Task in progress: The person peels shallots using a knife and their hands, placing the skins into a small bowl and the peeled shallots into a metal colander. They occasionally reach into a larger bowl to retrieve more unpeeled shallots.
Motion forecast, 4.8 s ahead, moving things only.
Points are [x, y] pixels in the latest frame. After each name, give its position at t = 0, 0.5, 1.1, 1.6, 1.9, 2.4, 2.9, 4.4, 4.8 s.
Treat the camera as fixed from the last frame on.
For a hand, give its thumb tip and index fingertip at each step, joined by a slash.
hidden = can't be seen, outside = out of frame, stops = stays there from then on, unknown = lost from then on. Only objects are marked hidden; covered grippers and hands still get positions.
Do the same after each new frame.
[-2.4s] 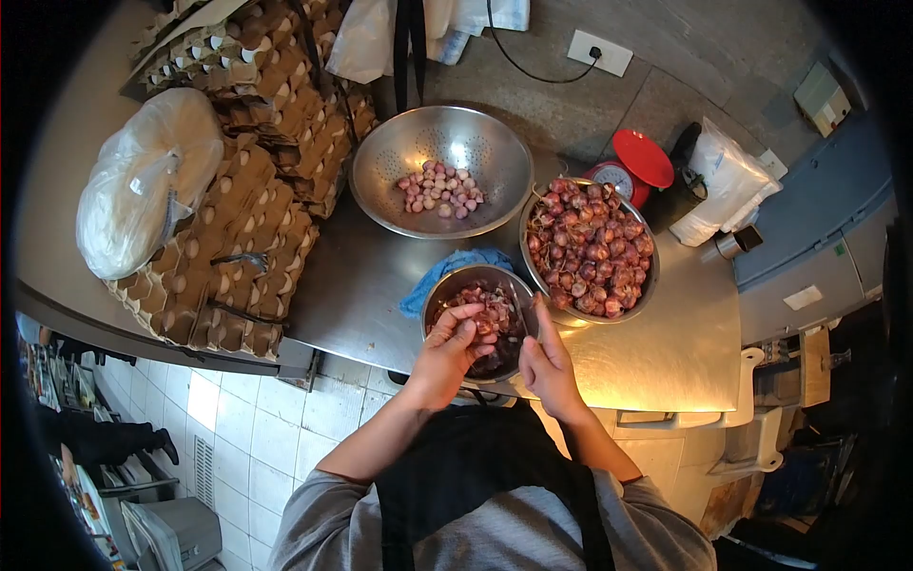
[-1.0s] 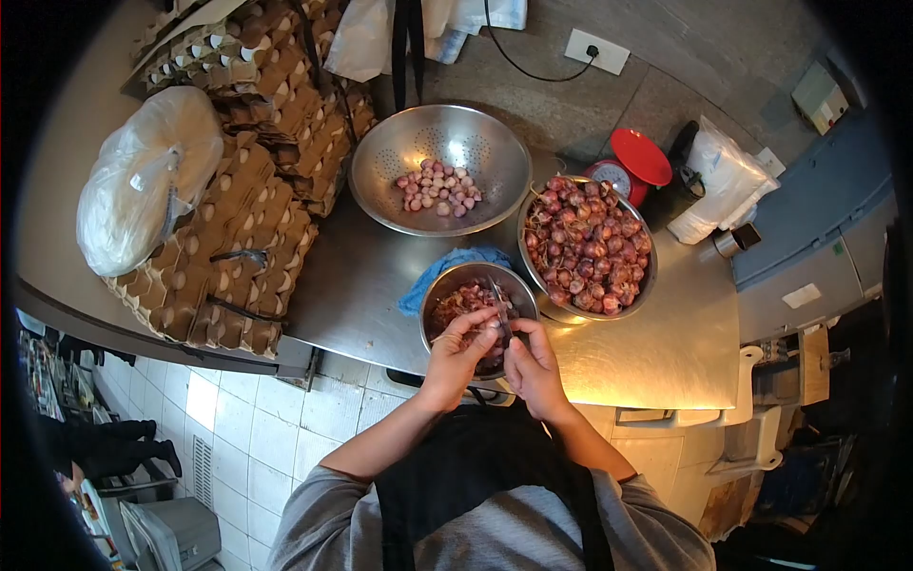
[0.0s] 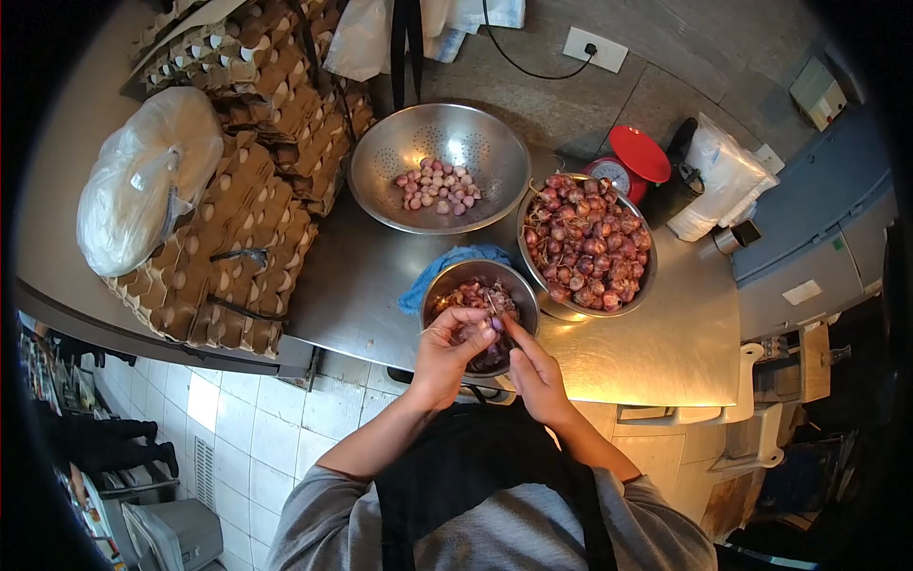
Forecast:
small purple shallot: [494, 324] [490, 325] [486, 328] [480, 322] [480, 318] [481, 316] [466, 321] [456, 315] [463, 313]
left hand: [489, 334]/[484, 316] [488, 336]/[481, 321] [480, 331]/[473, 306] [482, 330]/[465, 308] [469, 319]/[469, 300] [475, 320]/[472, 308] [464, 323]/[463, 314] [451, 326]/[444, 299] [463, 318]/[459, 295]
right hand: [511, 355]/[509, 319] [512, 353]/[505, 322] [524, 337]/[522, 304] [513, 346]/[502, 321] [522, 335]/[512, 308] [503, 347]/[499, 313] [503, 340]/[494, 311] [501, 332]/[493, 306] [514, 340]/[507, 306]

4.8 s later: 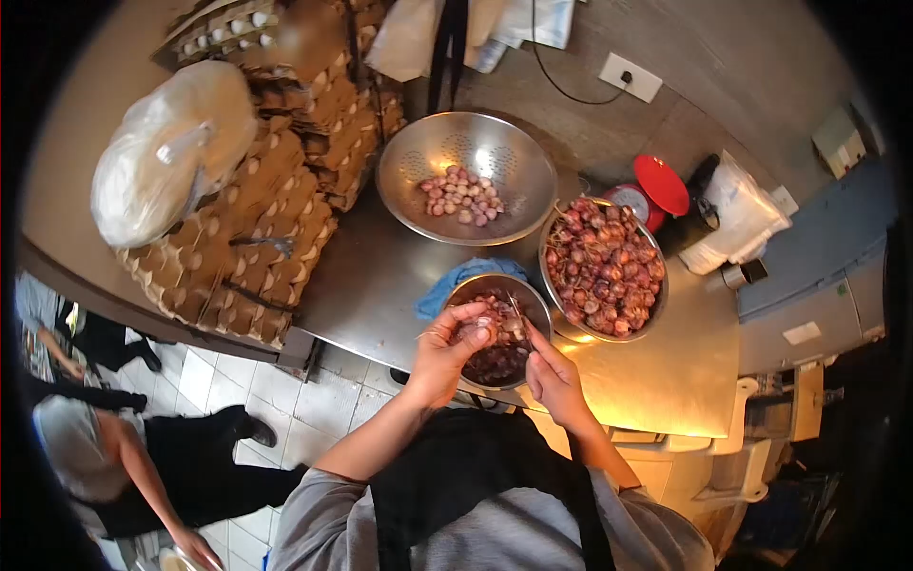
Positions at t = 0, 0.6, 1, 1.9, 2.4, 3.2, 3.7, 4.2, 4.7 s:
small kitchen knife: [522, 324] [513, 320] [522, 319] [496, 333] [506, 332] [510, 336] [512, 336] [512, 332] [524, 323]
small purple shallot: [485, 327] [497, 326] [498, 321] [492, 338] [497, 340] [496, 346] [497, 345] [506, 342] [490, 290]
left hand: [485, 332]/[483, 309] [498, 337]/[491, 316] [495, 330]/[491, 306] [486, 337]/[494, 320] [486, 344]/[495, 329] [483, 349]/[494, 336] [489, 349]/[498, 329] [498, 345]/[500, 324] [485, 296]/[489, 277]
right hand: [531, 357]/[527, 323] [523, 359]/[514, 336] [529, 348]/[525, 321] [514, 365]/[510, 333] [517, 369]/[513, 341] [516, 376]/[512, 347] [524, 373]/[515, 344] [527, 368]/[525, 336] [536, 356]/[531, 330]

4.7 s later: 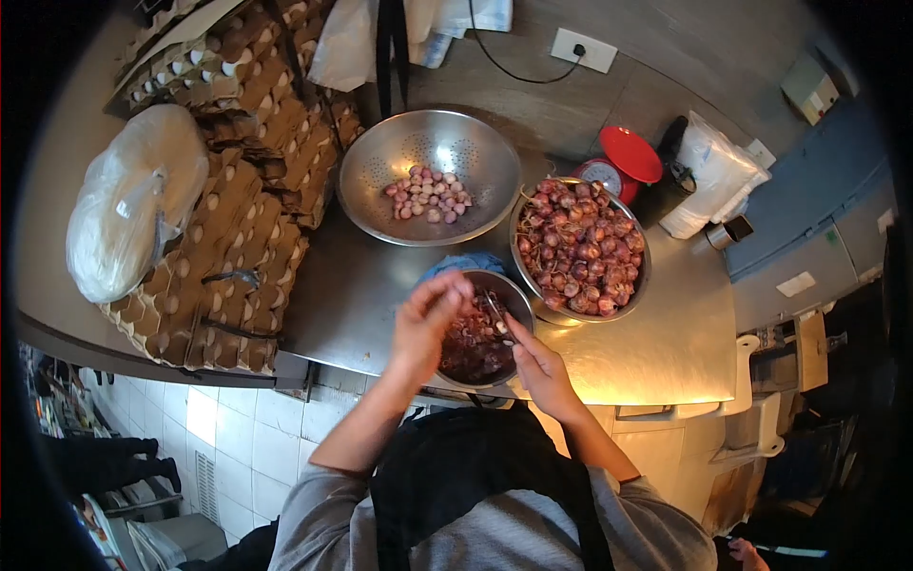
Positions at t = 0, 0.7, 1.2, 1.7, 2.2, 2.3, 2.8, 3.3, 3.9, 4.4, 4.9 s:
small kitchen knife: [501, 317] [526, 343] [519, 347] [553, 351] [480, 341] [477, 345] [495, 343] [507, 317] [490, 325] [493, 319] [506, 314]
small purple shallot: hidden hidden hidden [547, 246] [476, 340] [470, 343] [484, 351] [485, 338] [483, 334] [487, 338] [491, 331]
left hand: [455, 296]/[457, 276] [534, 246]/[538, 238] [546, 252]/[551, 251] [555, 253]/[546, 240] [474, 340]/[476, 323] [467, 348]/[468, 331] [488, 361]/[484, 343] [485, 338]/[491, 320] [482, 334]/[480, 319] [488, 348]/[485, 328] [491, 341]/[493, 318]
right hand: [517, 350]/[509, 324] [539, 378]/[530, 357] [532, 379]/[521, 357] [560, 379]/[553, 353] [500, 372]/[498, 334] [496, 376]/[494, 338] [502, 356]/[501, 347] [520, 341]/[515, 340] [505, 361]/[498, 328] [505, 345]/[502, 331] [516, 336]/[514, 328]

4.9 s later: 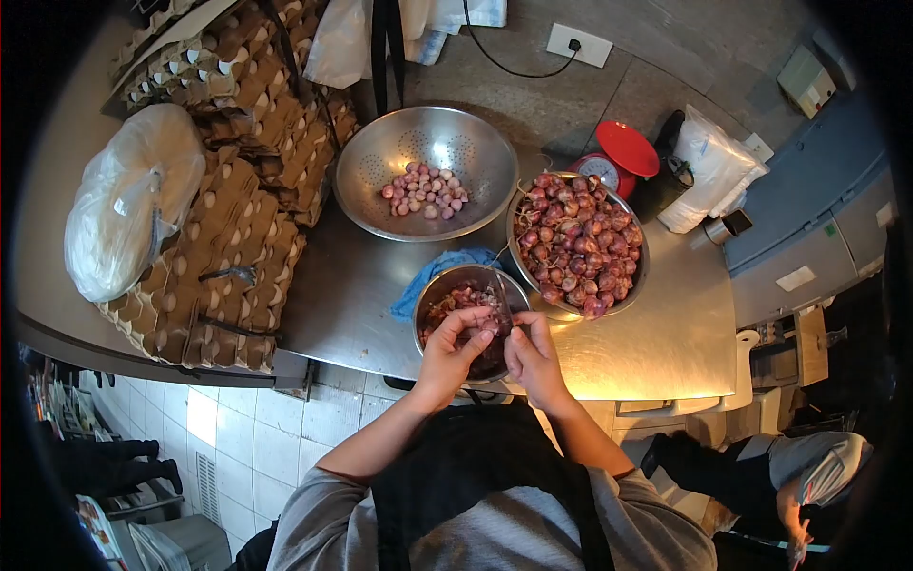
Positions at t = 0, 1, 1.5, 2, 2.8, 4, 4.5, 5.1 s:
small kitchen knife: [504, 308] [500, 317] [503, 306] [511, 302] [488, 322] [507, 306] stops
small purple shallot: [488, 325] [487, 318] [487, 313] [487, 308] [478, 315] [496, 318] [493, 318] [497, 304]
left hand: [488, 335]/[490, 312] [492, 329]/[476, 307] [487, 323]/[472, 304] [478, 310]/[486, 294] [479, 317]/[475, 303] [487, 328]/[481, 314] [485, 320]/[487, 305] [485, 313]/[490, 298]
right hand: [514, 330]/[512, 322] [512, 348]/[502, 318] [515, 338]/[504, 312] [524, 327]/[514, 303] [505, 351]/[497, 314] [520, 341]/[507, 313] [519, 339]/[509, 311] [525, 339]/[519, 305]

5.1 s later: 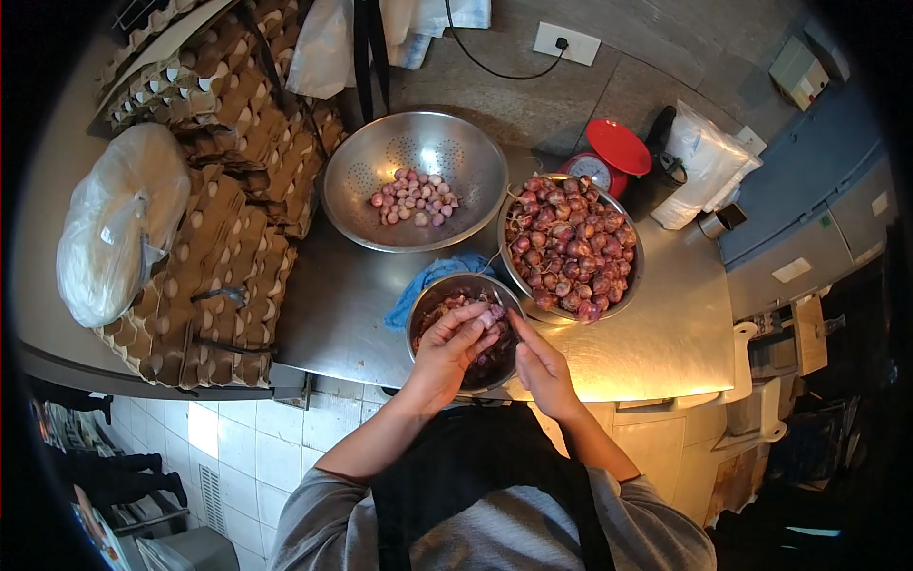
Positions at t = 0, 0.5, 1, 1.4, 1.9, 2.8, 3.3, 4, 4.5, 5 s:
small purple shallot: [489, 315] [488, 325] [489, 323] [484, 328] [484, 333] [478, 324] [478, 331] [483, 325] stops
left hand: [478, 325]/[483, 309] [483, 331]/[486, 314] [481, 327]/[488, 312] [483, 335]/[482, 315] [488, 342]/[478, 322] [474, 328]/[481, 314] [479, 338]/[472, 322] [478, 328]/[476, 309] stops
right hand: [519, 349]/[512, 315] [509, 350]/[501, 322] [524, 336]/[518, 306] [507, 352]/[499, 322] [508, 357]/[499, 329] [516, 346]/[507, 318] [504, 362]/[496, 327] [518, 338]/[513, 307] [507, 346]/[500, 317] [509, 348]/[503, 313]

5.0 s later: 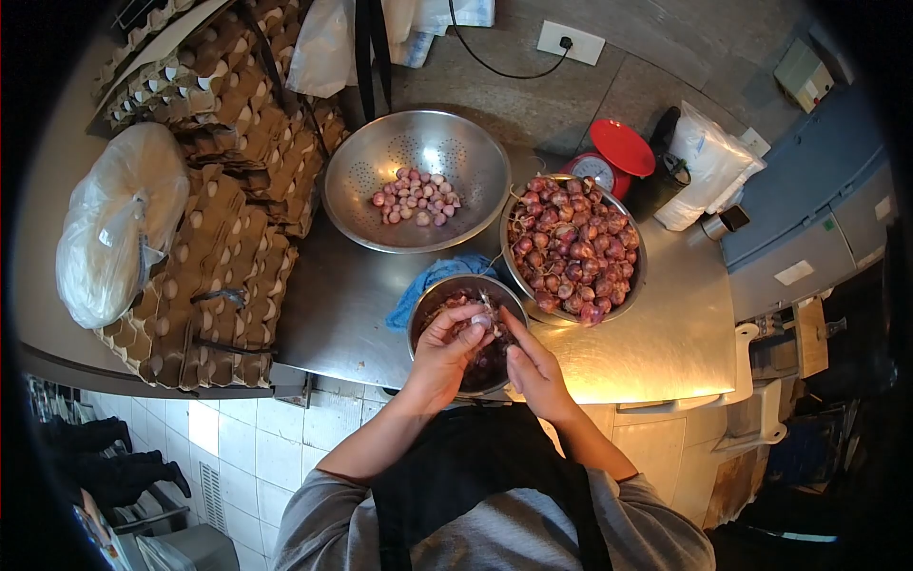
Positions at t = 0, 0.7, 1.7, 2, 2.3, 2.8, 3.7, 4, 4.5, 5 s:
small kitchen knife: [496, 314] [482, 326] [486, 322] [504, 320] [486, 336] [483, 346] [516, 342] [532, 343] [541, 331] [464, 334]
small purple shallot: [481, 323] [473, 330] [479, 332] [488, 334] [477, 342] [468, 346] hidden hidden hidden hidden
left hand: [475, 327]/[479, 308] [473, 329]/[471, 319] [477, 334]/[474, 325] [479, 337]/[479, 327] [485, 345]/[471, 317] [484, 352]/[459, 319] [502, 223]/[502, 211] [544, 248]/[542, 242] [546, 254]/[549, 230] [423, 339]/[425, 316]
right hand: [510, 351]/[505, 316] [500, 358]/[499, 319] [506, 361]/[503, 330] [516, 352]/[509, 323] [507, 368]/[504, 332] [508, 378]/[504, 335] [531, 363]/[510, 345] [544, 370]/[523, 352] [550, 352]/[552, 315] [480, 372]/[467, 337]

